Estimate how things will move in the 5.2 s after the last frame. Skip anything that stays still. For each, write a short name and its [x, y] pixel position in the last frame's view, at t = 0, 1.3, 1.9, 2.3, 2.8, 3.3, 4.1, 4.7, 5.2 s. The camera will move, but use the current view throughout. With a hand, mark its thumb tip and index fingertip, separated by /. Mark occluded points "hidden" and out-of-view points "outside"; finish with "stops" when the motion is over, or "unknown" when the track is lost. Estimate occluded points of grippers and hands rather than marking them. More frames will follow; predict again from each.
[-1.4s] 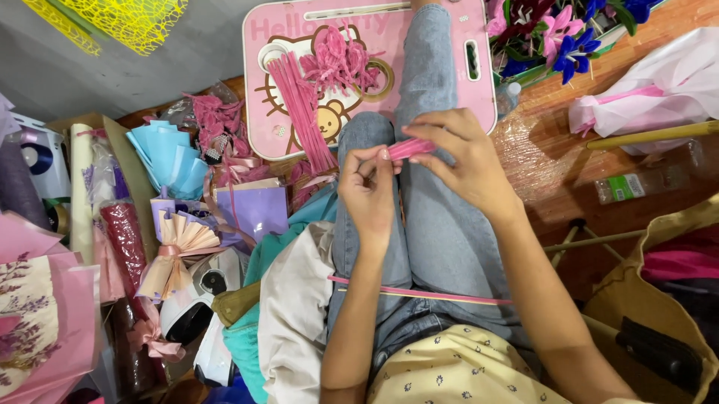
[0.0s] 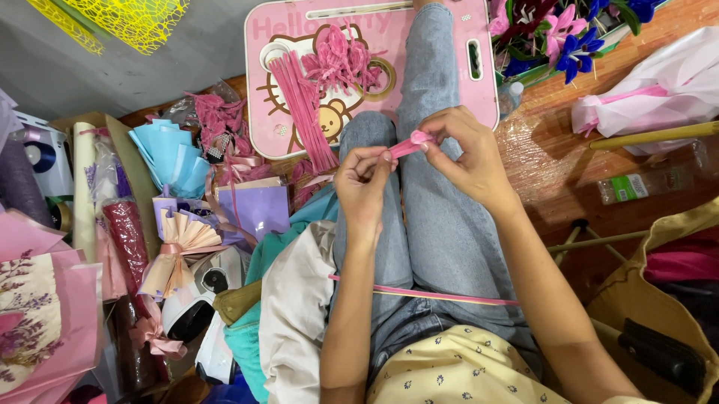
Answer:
bundle of folded pink pipe cleaners: [409, 146] [324, 149] [373, 180] [396, 185] [401, 205] [397, 220] [403, 255] [402, 248] [392, 228]
long pink pipe cleaner: [421, 293] [408, 227] [332, 211] [369, 148] [382, 174] [390, 191] [414, 229] [411, 227] [406, 217]
thin wooden skewer: [422, 297] [422, 297] [422, 297] [422, 297] [422, 297] [422, 297] [399, 339] [391, 335] [380, 321]
left hand: [390, 152]/[386, 149] [309, 162]/[297, 159] [360, 194]/[352, 204] [383, 205]/[374, 203] [396, 212]/[389, 194] [405, 222]/[410, 206] [413, 259]/[419, 234] [416, 253]/[419, 230] [399, 226]/[404, 214]
right hand: [418, 143]/[419, 138] [467, 245]/[457, 247] [374, 212]/[365, 212] [408, 179]/[407, 177] [408, 185]/[398, 173] [415, 217]/[410, 178] [429, 320]/[414, 310] [431, 314]/[412, 301] [417, 302]/[405, 294]

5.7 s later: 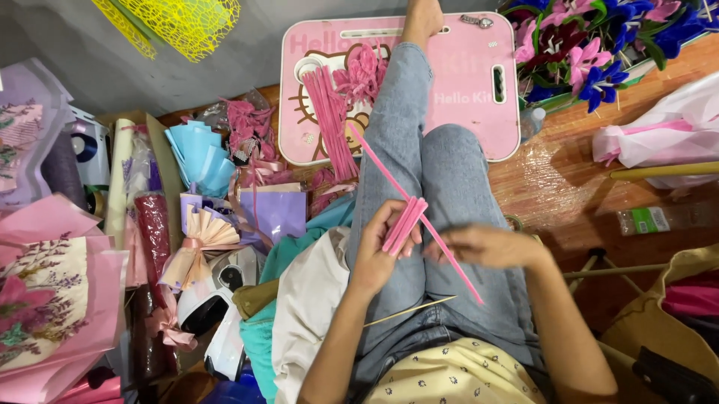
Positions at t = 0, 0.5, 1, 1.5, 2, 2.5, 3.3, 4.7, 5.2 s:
bundle of folded pink pipe cleaners: [404, 226] [417, 217] [420, 195] [400, 181] [389, 183] [392, 184] [400, 186] [386, 184] [329, 189]
long pink pipe cleaner: [416, 211] [431, 196] [444, 173] [429, 173] [416, 176] [419, 172] [432, 181] [415, 179] [355, 176]
left hand: [411, 228]/[414, 214] [424, 214]/[433, 206] [418, 199]/[431, 183] [402, 170]/[409, 170] [409, 169]/[403, 166] [407, 171]/[409, 168] [427, 185]/[423, 181] [411, 173]/[410, 167] [340, 173]/[318, 159]
right hand: [450, 250]/[427, 252] [424, 204]/[418, 194] [441, 177]/[435, 174] [440, 173]/[429, 169] [418, 200]/[429, 170] [422, 196]/[423, 175] [435, 193]/[431, 172] [425, 203]/[424, 192] [479, 186]/[463, 179]

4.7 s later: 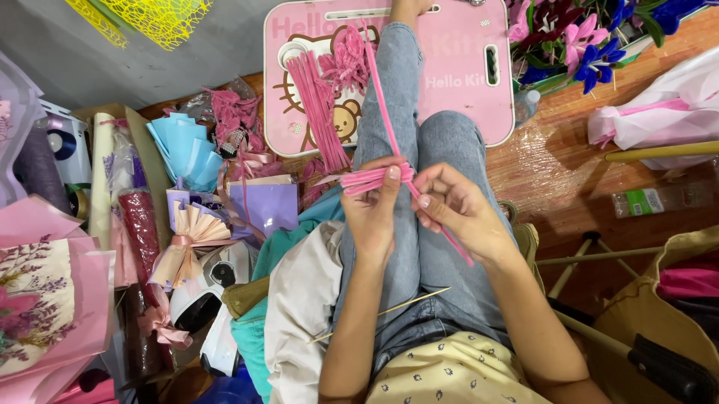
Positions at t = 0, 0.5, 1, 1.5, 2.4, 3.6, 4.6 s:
bundle of folded pink pipe cleaners: [374, 178] [315, 185] [364, 185] [385, 193] [373, 184] [341, 170] [352, 161]
long pink pipe cleaner: [404, 172] [342, 170] [393, 179] [407, 176] [407, 172] [407, 168] [411, 156]
left hand: [400, 166]/[399, 159] [326, 167]/[303, 153] [387, 168]/[379, 156] [405, 174]/[408, 163] [398, 170]/[398, 164] [363, 163]/[371, 160] [379, 149]/[379, 144]
right hand: [416, 197]/[415, 185] [471, 177]/[455, 169] [517, 140]/[492, 124] [473, 118]/[459, 93] [508, 108]/[480, 120] [489, 163]/[479, 169] [474, 155]/[474, 154]

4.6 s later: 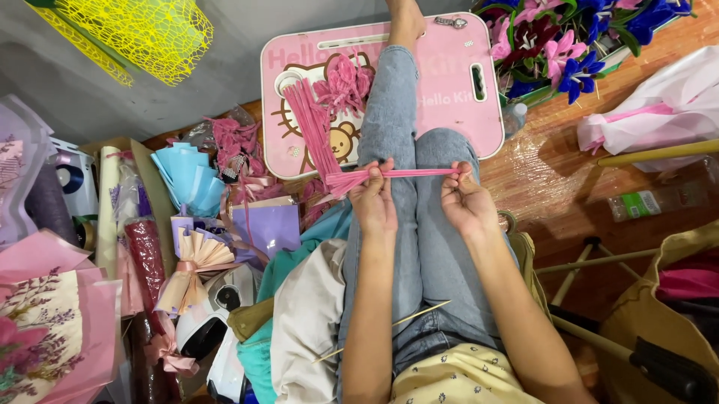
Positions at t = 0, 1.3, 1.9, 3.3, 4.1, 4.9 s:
bundle of folded pink pipe cleaners: [349, 181] [381, 172] [385, 176] [397, 192] [381, 196] [391, 219]
long pink pipe cleaner: [407, 173] [453, 171] [455, 195] [475, 210] [458, 221] [471, 208]
left hand: [376, 168]/[375, 163] [408, 166]/[411, 159] [414, 173]/[418, 173] [418, 191]/[421, 191] [414, 191]/[411, 193] [427, 200]/[423, 216]
right hand: [468, 169]/[467, 168] [481, 187]/[471, 137] [428, 190]/[424, 186] [439, 200]/[440, 206] [443, 214]/[426, 212] [441, 209]/[445, 207]

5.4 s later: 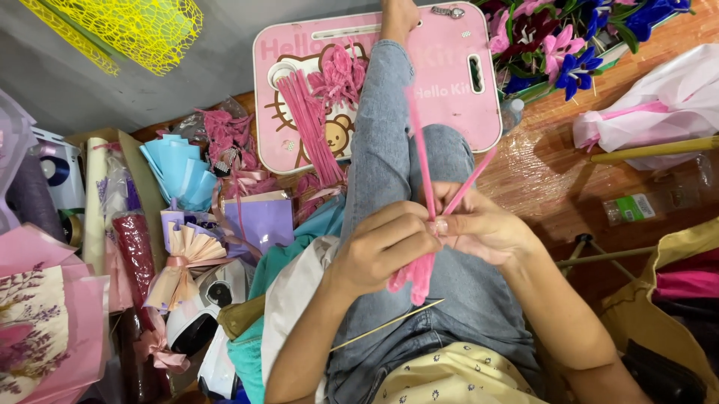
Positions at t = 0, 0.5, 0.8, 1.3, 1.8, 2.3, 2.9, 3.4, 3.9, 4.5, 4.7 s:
bundle of folded pink pipe cleaners: [418, 269] [425, 311] [360, 171] [344, 178] [357, 184] [370, 200] [385, 210] [402, 231] [400, 202] [420, 151] [409, 155]
long pink pipe cleaner: [438, 213] [426, 222] [405, 187] [379, 177] [396, 185] [412, 193] [416, 195] [427, 203] [428, 193] [439, 178] [431, 185]
left hand: [446, 237]/[445, 248] [442, 269]/[428, 279] [398, 179]/[394, 173] [368, 168]/[363, 175] [390, 172]/[379, 181] [413, 186]/[391, 197] [416, 186]/[407, 203] [432, 203]/[426, 221] [424, 189]/[417, 199] [429, 206]/[420, 173] [428, 203]/[421, 186]
right hand: [431, 227]/[435, 214] [416, 243]/[402, 233] [436, 209]/[437, 147] [455, 179]/[484, 192] [401, 183]/[393, 186] [402, 194]/[412, 186] [412, 192]/[411, 187] [425, 202]/[421, 190] [429, 188]/[441, 181] [452, 173]/[477, 160] [435, 181]/[459, 177]

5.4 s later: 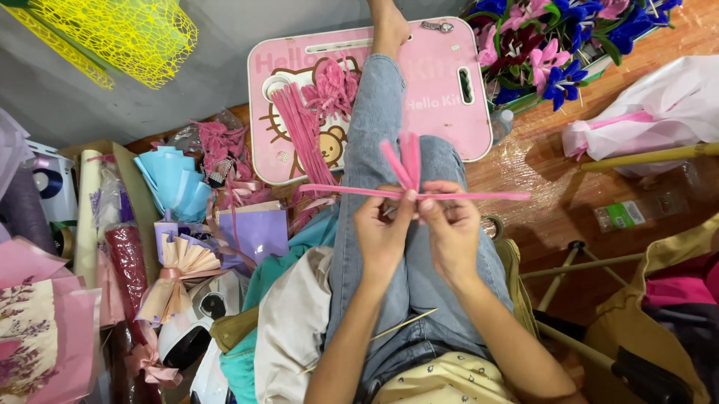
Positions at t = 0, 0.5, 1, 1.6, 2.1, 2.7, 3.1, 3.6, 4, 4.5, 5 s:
bundle of folded pink pipe cleaners: [406, 165] [410, 181] [407, 180] [408, 182] [385, 191] [397, 188] [389, 185] [402, 199] [389, 196] [416, 195] [430, 215]
long pink pipe cleaner: [413, 196] [414, 207] [412, 202] [401, 202] [392, 205] [397, 208] [386, 205] [397, 215] [385, 204] [404, 204] [412, 226]
left hand: [412, 192]/[410, 195] [414, 209]/[408, 210] [410, 203]/[403, 186] [403, 196]/[402, 203] [386, 197]/[393, 205] [401, 200]/[403, 207] [390, 199]/[392, 207] [407, 209]/[403, 217] [391, 196]/[394, 205] [414, 200]/[404, 209] [424, 219]/[415, 227]
right hand: [423, 199]/[426, 185] [408, 201]/[409, 192] [422, 194]/[422, 175] [429, 191]/[433, 186] [441, 190]/[437, 196] [476, 173]/[470, 171] [545, 143]/[543, 116] [426, 188]/[427, 167] [433, 185]/[436, 191] [447, 187]/[451, 165] [447, 177]/[453, 177]

